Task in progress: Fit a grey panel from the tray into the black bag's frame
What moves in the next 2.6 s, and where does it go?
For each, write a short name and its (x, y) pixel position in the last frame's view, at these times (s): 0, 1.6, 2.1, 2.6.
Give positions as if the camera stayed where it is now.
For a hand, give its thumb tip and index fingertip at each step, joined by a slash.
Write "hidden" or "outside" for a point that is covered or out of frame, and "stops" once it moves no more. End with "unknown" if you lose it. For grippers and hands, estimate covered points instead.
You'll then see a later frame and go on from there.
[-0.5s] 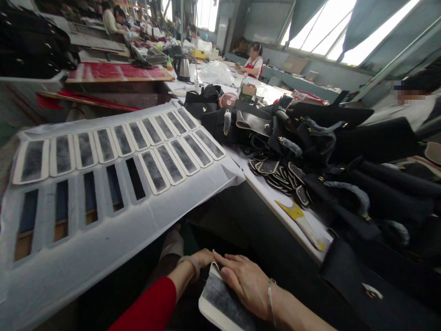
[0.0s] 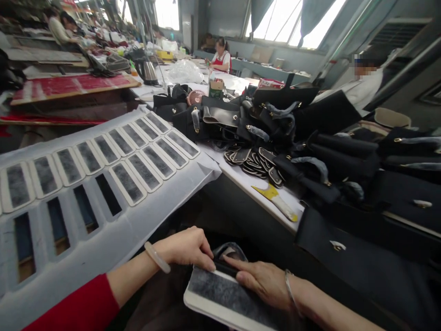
grey panel with cream border: (231, 302) (243, 295) (254, 298) (230, 289)
black handbag with wrapped handle: (231, 276) (247, 277) (248, 275) (232, 273)
left hand: (214, 268)/(212, 268) (276, 326)/(269, 330) (277, 324)/(267, 330) (275, 318)/(278, 326)

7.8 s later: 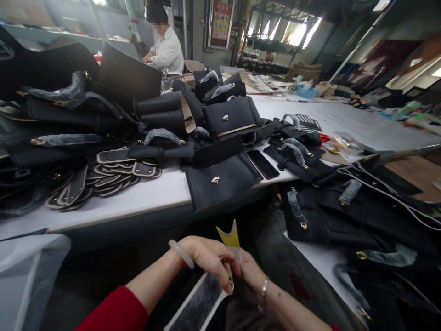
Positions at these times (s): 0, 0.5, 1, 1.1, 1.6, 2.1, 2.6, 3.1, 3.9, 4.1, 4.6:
grey panel with cream border: (200, 303) (203, 300) (205, 299) (205, 299) (205, 299) (204, 295) (194, 299) (189, 327) (206, 307) (209, 303) (211, 299)
black handbag with wrapped handle: (189, 299) (184, 295) (186, 295) (185, 295) (187, 295) (189, 288) (180, 295) outside (197, 296) (200, 291) (198, 292)
yellow notched scraper tool: (231, 243) (252, 297) (246, 296) (247, 296) (243, 294) (236, 292) (220, 304) (246, 293) (235, 257) (211, 246) (204, 244)
left hand: (232, 307)/(241, 283) (225, 299)/(240, 265) (224, 294)/(239, 255) (223, 292)/(239, 254) (225, 291)/(238, 252) (218, 285)/(238, 248) (217, 293)/(235, 235) (207, 262)/(215, 257) (212, 263)/(224, 263) stops
right hand: (230, 257)/(233, 257) (267, 318)/(261, 314) (245, 291)/(253, 309) (245, 291)/(253, 310) (238, 289)/(258, 314) (231, 293)/(242, 326) (219, 299)/outside (246, 299)/(239, 319) (229, 260)/(213, 264) (204, 247)/(204, 269) (201, 255)/(204, 268)

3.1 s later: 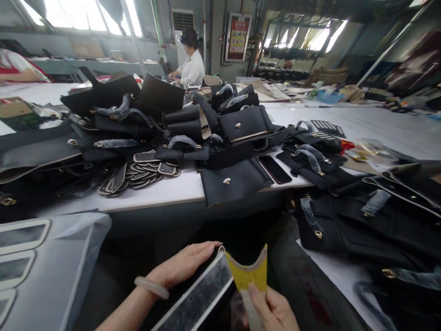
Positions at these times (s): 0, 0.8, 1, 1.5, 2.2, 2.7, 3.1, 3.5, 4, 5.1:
grey panel with cream border: (198, 296) (213, 282) (216, 279) (217, 277) (208, 290) (213, 284) (215, 282) (215, 287) (203, 309) (189, 306)
black handbag with wrapped handle: (196, 303) (206, 276) (209, 275) (207, 274) (204, 286) (205, 279) (207, 277) (206, 283) (203, 311) (184, 292)
yellow notched scraper tool: (250, 280) (242, 252) (220, 242) (214, 238) (259, 250) (232, 244) (233, 246) (236, 252) (238, 273) (218, 253)
left hand: (215, 246)/(223, 247) (219, 247)/(231, 252) (222, 244)/(233, 253) (220, 246)/(232, 251) (222, 256)/(223, 269) (215, 251)/(204, 224) (218, 248)/(222, 241) (219, 250)/(224, 255) (216, 252)/(225, 256) (101, 318)/(135, 292)
right hand: (249, 283)/(242, 304) (236, 251)/(222, 257) (214, 241)/(213, 261) (211, 247)/(213, 259) (254, 251)/(264, 274) (220, 231)/(231, 232) (216, 235)/(228, 232) (218, 237)/(231, 237) (223, 251)/(236, 255) (208, 242)/(220, 244)

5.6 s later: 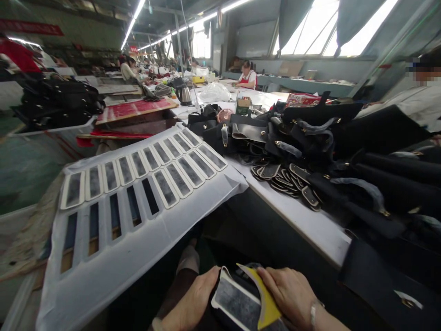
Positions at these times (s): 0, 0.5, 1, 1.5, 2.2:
grey panel with cream border: (248, 306) (236, 298) (232, 295) stops
black handbag with wrapped handle: (251, 296) (238, 295) (245, 285) (246, 282) (249, 280)
yellow notched scraper tool: (265, 299) (243, 278) (234, 268) (231, 264) (234, 266)
right hand: (262, 267)/(267, 290) (237, 251)/(245, 267) (223, 246)/(234, 253) (215, 249)/(228, 248) (217, 255)/(230, 251)

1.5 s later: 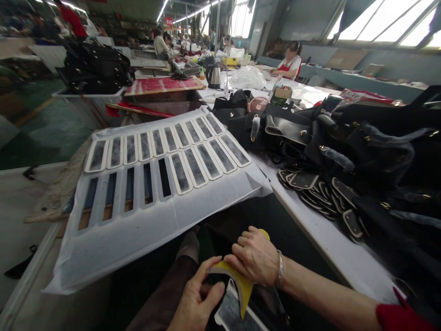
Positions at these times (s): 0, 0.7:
left hand: (222, 283)/(220, 261) (224, 288)/(229, 276)

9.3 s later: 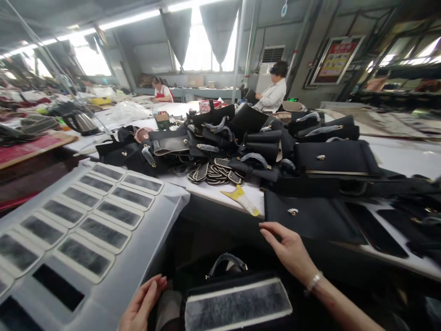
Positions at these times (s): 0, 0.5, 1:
small black tab with cream edge: (223, 163) (223, 163) (238, 164)
right hand: (262, 230)/(259, 228) (230, 181)/(233, 179) (245, 159)/(244, 164)

